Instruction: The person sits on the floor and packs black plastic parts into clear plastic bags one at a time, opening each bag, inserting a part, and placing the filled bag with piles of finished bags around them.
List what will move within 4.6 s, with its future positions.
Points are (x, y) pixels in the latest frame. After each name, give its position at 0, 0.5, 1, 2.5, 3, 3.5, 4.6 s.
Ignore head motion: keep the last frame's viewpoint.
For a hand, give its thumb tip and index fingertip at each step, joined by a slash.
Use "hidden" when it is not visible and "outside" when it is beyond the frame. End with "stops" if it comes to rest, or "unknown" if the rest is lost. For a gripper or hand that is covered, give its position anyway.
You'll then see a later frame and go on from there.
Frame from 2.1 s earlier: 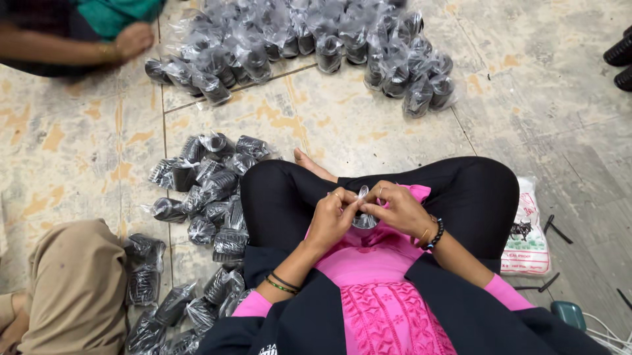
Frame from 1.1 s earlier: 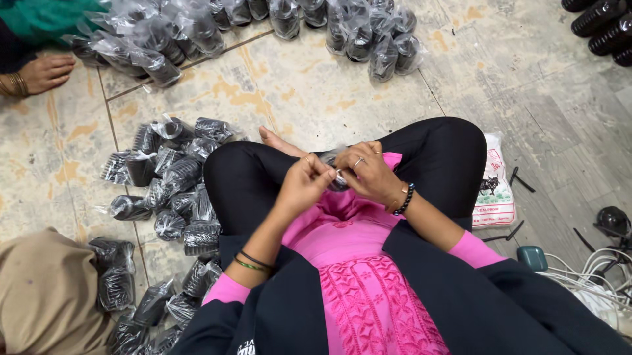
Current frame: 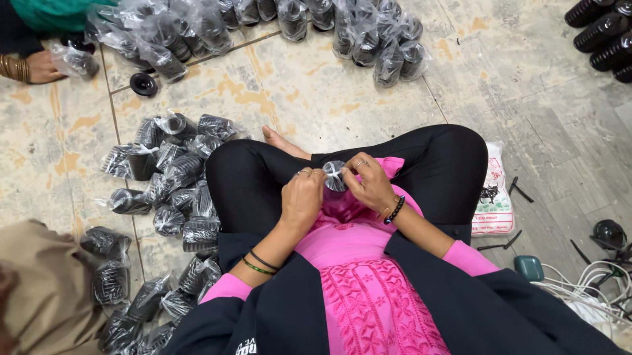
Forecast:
black ribbed plastic part in clear bag: (335, 177) (339, 188) (329, 178) (322, 171) (321, 165) (180, 218) hidden
black ribbed plastic part in clear bag: (388, 65) (388, 65) (388, 65) (388, 65) (388, 65) (388, 65) (348, 61)
left hand: (325, 176)/(321, 176) (338, 175)/(343, 175) (334, 171)/(336, 168) (318, 160)/(322, 162) (312, 160)/(309, 163) (120, 219)/(128, 219) (320, 123)/(317, 127)
right hand: (345, 171)/(349, 171) (343, 177)/(343, 173) (342, 175)/(337, 167) (330, 172)/(331, 166) (334, 156)/(340, 159) (347, 156)/(347, 146) (341, 96)/(363, 68)

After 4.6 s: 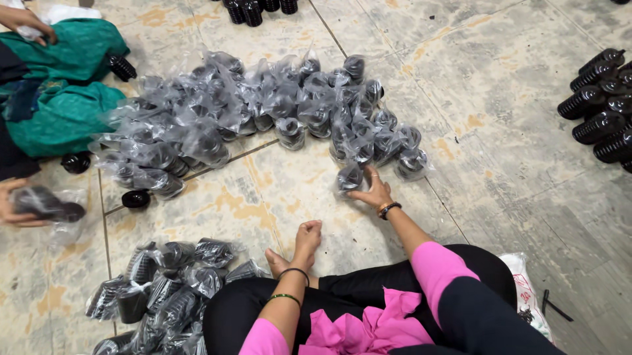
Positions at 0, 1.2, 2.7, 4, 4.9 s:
black ribbed plastic part in clear bag: (350, 179) (322, 305) outside outside outside
left hand: (323, 217)/(320, 219) (305, 241)/(307, 251) (328, 298)/(326, 290) (327, 277)/(327, 289) (356, 322)/(343, 323)
right hand: (342, 193)/(362, 161) (329, 266)/(316, 242) (344, 336)/(340, 324) (388, 315)/(389, 310) (358, 307)/(361, 302)

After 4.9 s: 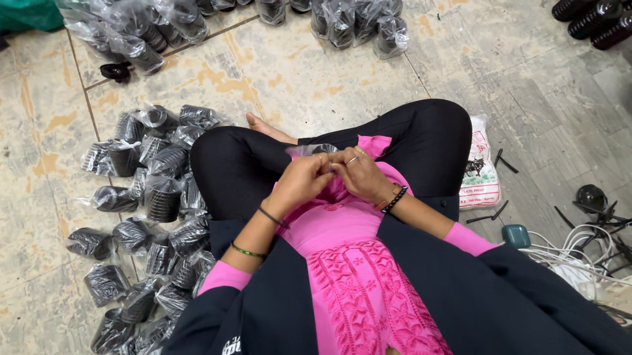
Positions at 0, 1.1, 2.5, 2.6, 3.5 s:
black ribbed plastic part in clear bag: (320, 160) (332, 183) (315, 148) (314, 149) (321, 158)
left hand: (332, 175)/(320, 175) (331, 167)/(321, 170) (312, 157)/(306, 156) (308, 159)/(303, 156) (321, 151)/(322, 149)
right hand: (334, 164)/(337, 158) (336, 173)/(334, 170) (327, 151)/(333, 150) (327, 150)/(333, 148) (328, 160)/(321, 150)

